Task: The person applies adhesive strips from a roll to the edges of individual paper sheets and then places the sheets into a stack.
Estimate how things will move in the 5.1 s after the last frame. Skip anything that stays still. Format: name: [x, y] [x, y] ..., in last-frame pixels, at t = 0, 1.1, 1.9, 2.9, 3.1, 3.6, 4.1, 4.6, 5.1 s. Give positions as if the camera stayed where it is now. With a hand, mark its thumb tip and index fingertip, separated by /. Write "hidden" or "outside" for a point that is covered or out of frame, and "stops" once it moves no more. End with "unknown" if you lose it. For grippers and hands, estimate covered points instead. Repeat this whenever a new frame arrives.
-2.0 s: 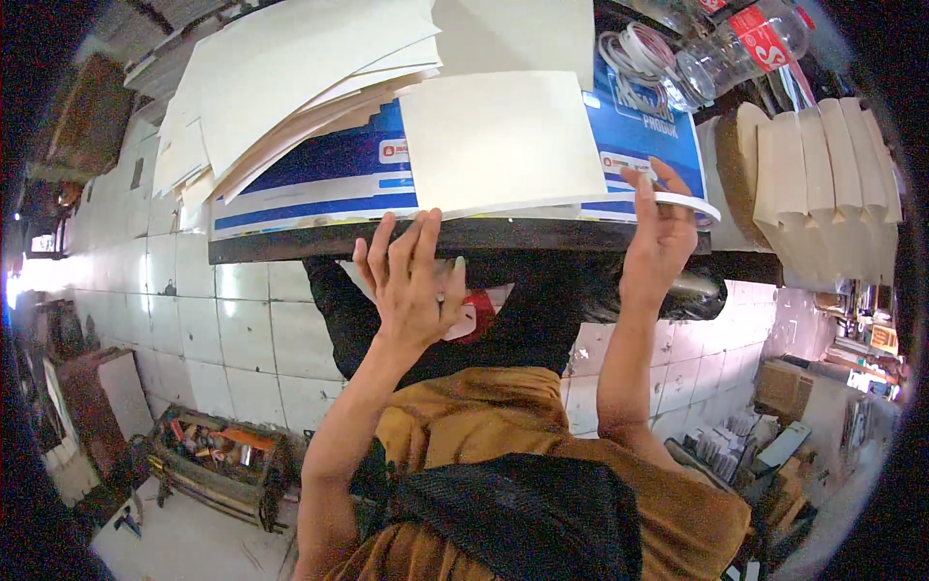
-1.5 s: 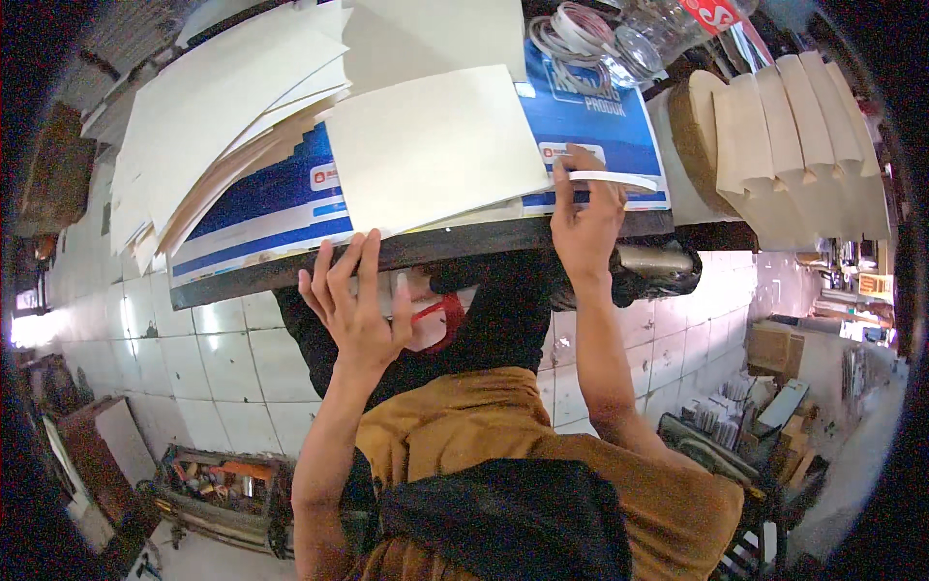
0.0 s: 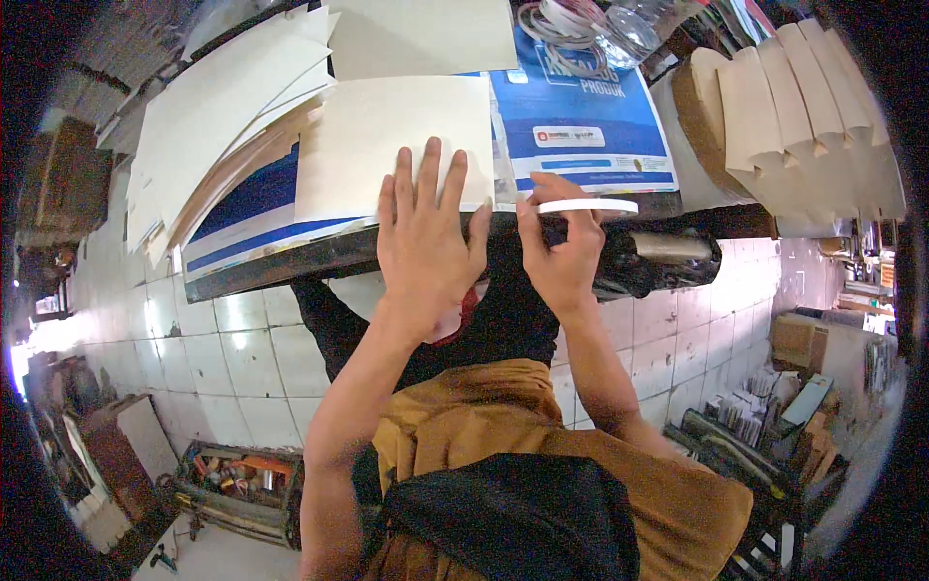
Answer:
white adhesive tape roll: [588, 208] [630, 183] [573, 200] [450, 192] [449, 194] [597, 140] [582, 153] [568, 158] [584, 194]
cream paper sheet: [395, 148] [188, 89] [224, 98] stops
cream paper sheet: [421, 32] [421, 32] [426, 120] [417, 124] [419, 123] [421, 123] [427, 124] [419, 127] [392, 145]
left hand: [480, 208]/[458, 153] [230, 112]/[242, 65] [470, 217]/[428, 153] [383, 240]/[333, 199] [383, 243]/[361, 208] [376, 242]/[362, 208] [371, 242]/[358, 210] [380, 227]/[357, 191] [462, 203]/[441, 152]
right hand: [526, 204]/[534, 180] [588, 141]/[599, 124] [508, 174]/[522, 156] [388, 188]/[382, 156] [384, 190]/[380, 157] [533, 135]/[553, 108] [525, 152]/[536, 122] [512, 160]/[515, 128] [520, 194]/[536, 161]

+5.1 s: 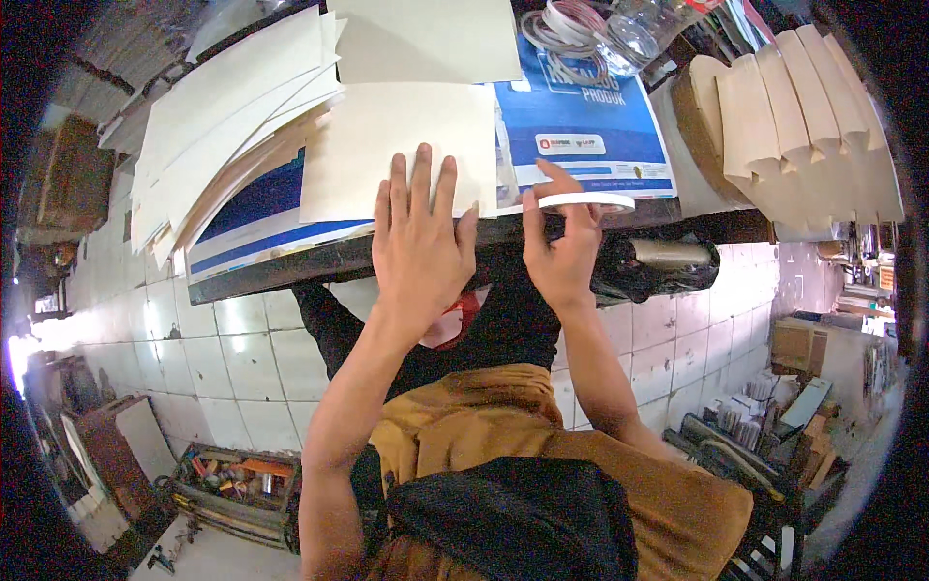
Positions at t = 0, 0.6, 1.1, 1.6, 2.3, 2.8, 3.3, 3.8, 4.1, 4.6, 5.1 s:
white adhesive tape roll: [586, 202] [574, 221] [629, 159] [638, 176] [592, 180] [457, 198] [457, 201] [488, 191] [609, 142] [601, 158] [592, 159]
cream paper sheet: [401, 151] [395, 152] [403, 187] [234, 104] stops
cream paper sheet: [424, 36] [424, 36] [424, 36] [424, 36] [439, 134] stops
left hand: [468, 209]/[448, 159] [483, 214]/[442, 159] [465, 251]/[480, 189] [294, 129]/[284, 87] [478, 218]/[445, 159] [387, 273]/[341, 232] [400, 274]/[359, 225] [410, 269]/[376, 219] [411, 264]/[387, 216] [404, 266]/[386, 219] [397, 255]/[369, 211]
right hand: [524, 201]/[540, 169] [511, 215]/[517, 186] [594, 137]/[600, 124] [592, 147]/[606, 130] [529, 153]/[538, 138] [391, 208]/[398, 194] [397, 205]/[387, 167] [420, 190]/[440, 146] [561, 135]/[570, 116] [548, 160]/[557, 137] [535, 163]/[543, 144]

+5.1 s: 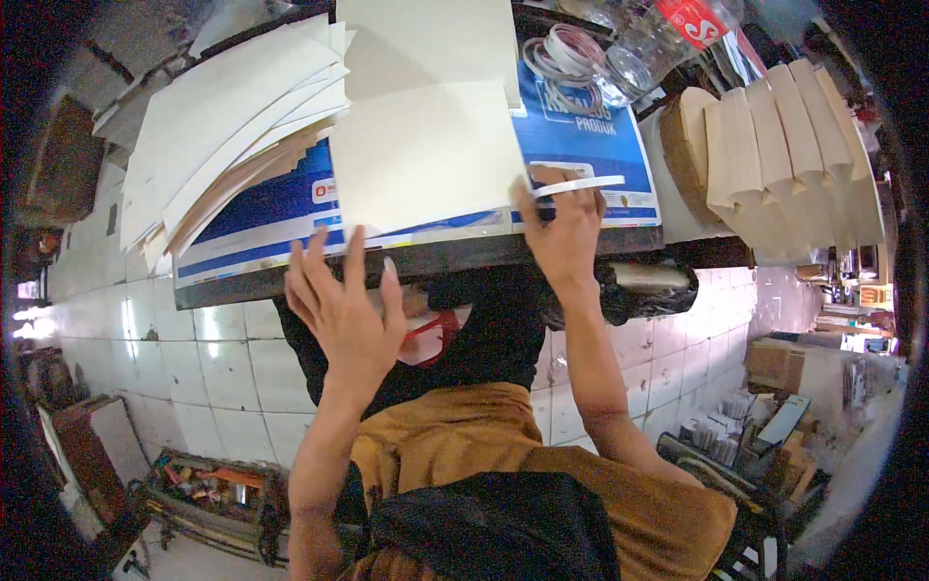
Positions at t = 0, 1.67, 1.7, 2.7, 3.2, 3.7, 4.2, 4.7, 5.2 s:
white adhesive tape roll: [579, 184] [631, 203] [629, 200] [463, 224] [457, 227] [457, 230] [616, 195] [608, 202] [590, 219]
cream paper sheet: [428, 157] [166, 51] [165, 69] [228, 102] stops
cream paper sheet: [427, 39] [427, 39] [427, 39] [438, 163] stops
left hand: [386, 273]/[360, 227] [241, 133]/[255, 90] [228, 100]/[246, 60] [380, 293]/[333, 250] [398, 297]/[360, 243] [398, 289]/[366, 246] [395, 289]/[366, 246] [394, 289]/[363, 247] [361, 259]/[318, 219]
right hand: [524, 187]/[532, 168] [584, 170]/[594, 156] [584, 170]/[594, 157] [395, 229]/[406, 175] [395, 229]/[394, 182] [393, 235]/[401, 188] [569, 182]/[584, 161] [560, 188]/[567, 159] [544, 203]/[547, 185]

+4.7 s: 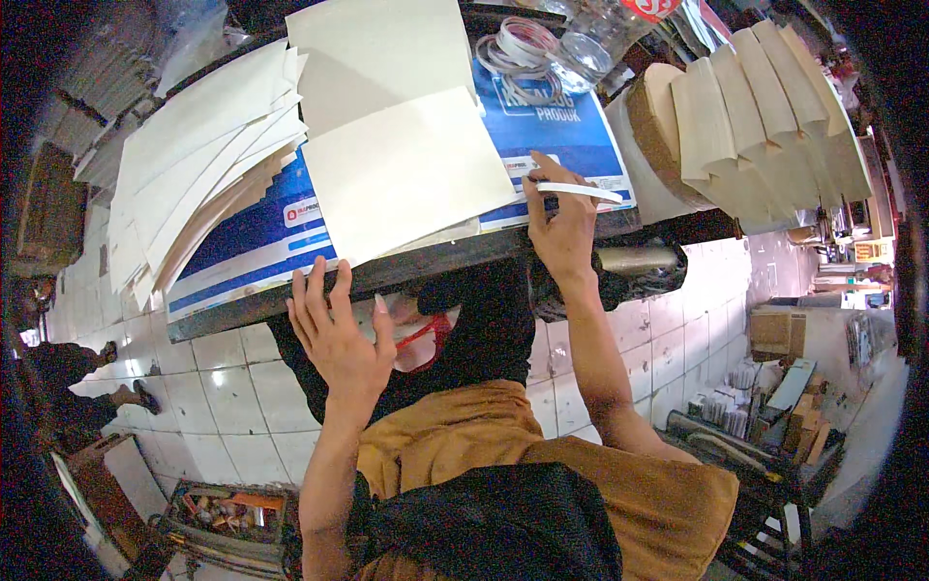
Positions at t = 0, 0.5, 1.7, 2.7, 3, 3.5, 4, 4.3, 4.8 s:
white adhesive tape roll: [579, 192] [562, 212] [623, 197] [620, 204] [582, 224] [422, 249] [427, 251] stops
cream paper sheet: [408, 173] [409, 173] [415, 230] [198, 146] stops
cream paper sheet: [380, 55] [380, 55] [380, 55] [364, 60] [391, 180] [378, 197] [378, 194] stops
left hand: [376, 301]/[342, 263] [340, 276]/[296, 242] [446, 300]/[478, 252] [417, 115]/[387, 73] [464, 263]/[423, 211] [354, 321]/[300, 287] [373, 318]/[320, 278] [375, 311]/[313, 274] [382, 320]/[333, 282]
right hand: [529, 184]/[534, 154] [515, 201]/[515, 182] [587, 157]/[594, 143] [579, 170]/[593, 153] [523, 201]/[539, 178] [358, 260]/[352, 225] stops

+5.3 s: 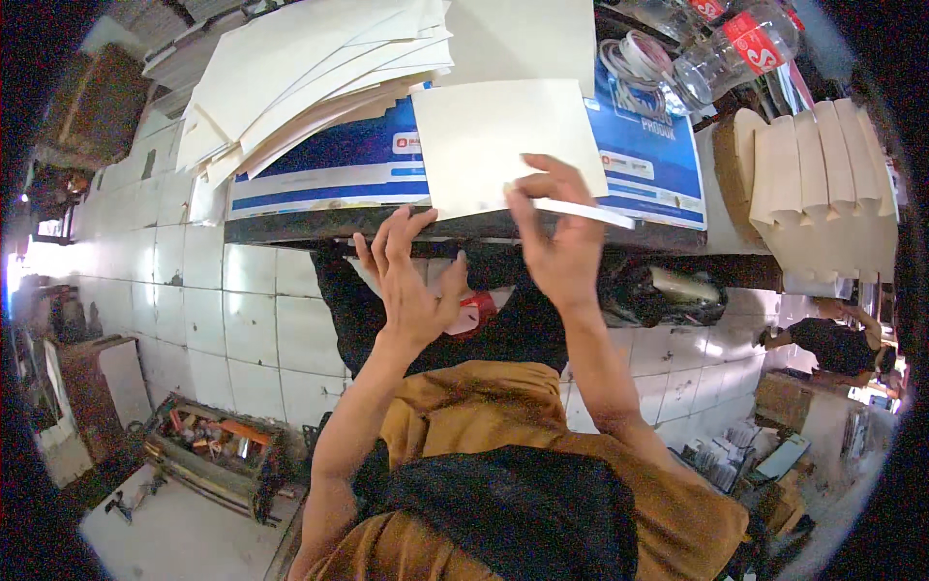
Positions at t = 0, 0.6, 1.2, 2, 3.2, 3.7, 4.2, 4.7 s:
white adhesive tape roll: [584, 212] [529, 219] [541, 212] [649, 189] [619, 218] [618, 230] [652, 256] [636, 197]
cream paper sheet: [508, 147] [507, 146] [507, 146] [506, 151] [490, 150] [474, 150] [482, 151] [299, 64]
left hand: [454, 259]/[411, 212] [458, 274]/[418, 215] [459, 265]/[440, 221] [446, 266]/[434, 222] [522, 217]/[521, 160] [531, 222]/[512, 162] [523, 230]/[512, 165] [231, 93]/[215, 78]
right hand: [509, 193]/[523, 162] [460, 205]/[468, 166] [470, 211]/[489, 172] [605, 186]/[611, 170] [566, 217]/[579, 197] [561, 221]/[573, 200] [607, 209]/[624, 190] [610, 159]/[624, 151]

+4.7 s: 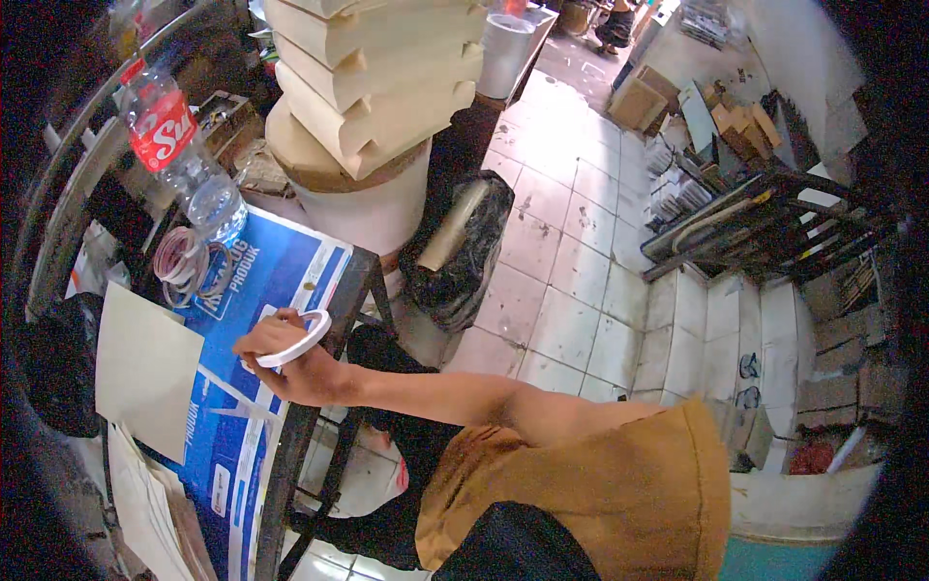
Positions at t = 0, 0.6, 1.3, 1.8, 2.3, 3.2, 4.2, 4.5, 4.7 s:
white adhesive tape roll: [292, 340] [293, 334] [273, 459] [277, 463] [280, 464] [283, 462] [266, 457] [276, 361] [309, 331]
cream paper sheet: [148, 370] [147, 369] [236, 451] [231, 434] [230, 431] [232, 432] [229, 437] [232, 427] [238, 415]
left hand: [168, 563]/[155, 566] [185, 384]/[150, 370] [313, 503]/[248, 514] [314, 513]/[252, 540] [323, 501]/[264, 520] [320, 506]/[261, 535] [319, 496]/[257, 507] [314, 498]/[266, 495] [315, 497]/[271, 490]
right hand: [250, 359]/[241, 351] [248, 360]/[239, 345] [251, 488]/[225, 474] [260, 492]/[258, 487] [263, 491]/[236, 477] [266, 489]/[237, 476] [254, 485]/[222, 453] [261, 386]/[249, 362] [288, 359]/[280, 337]

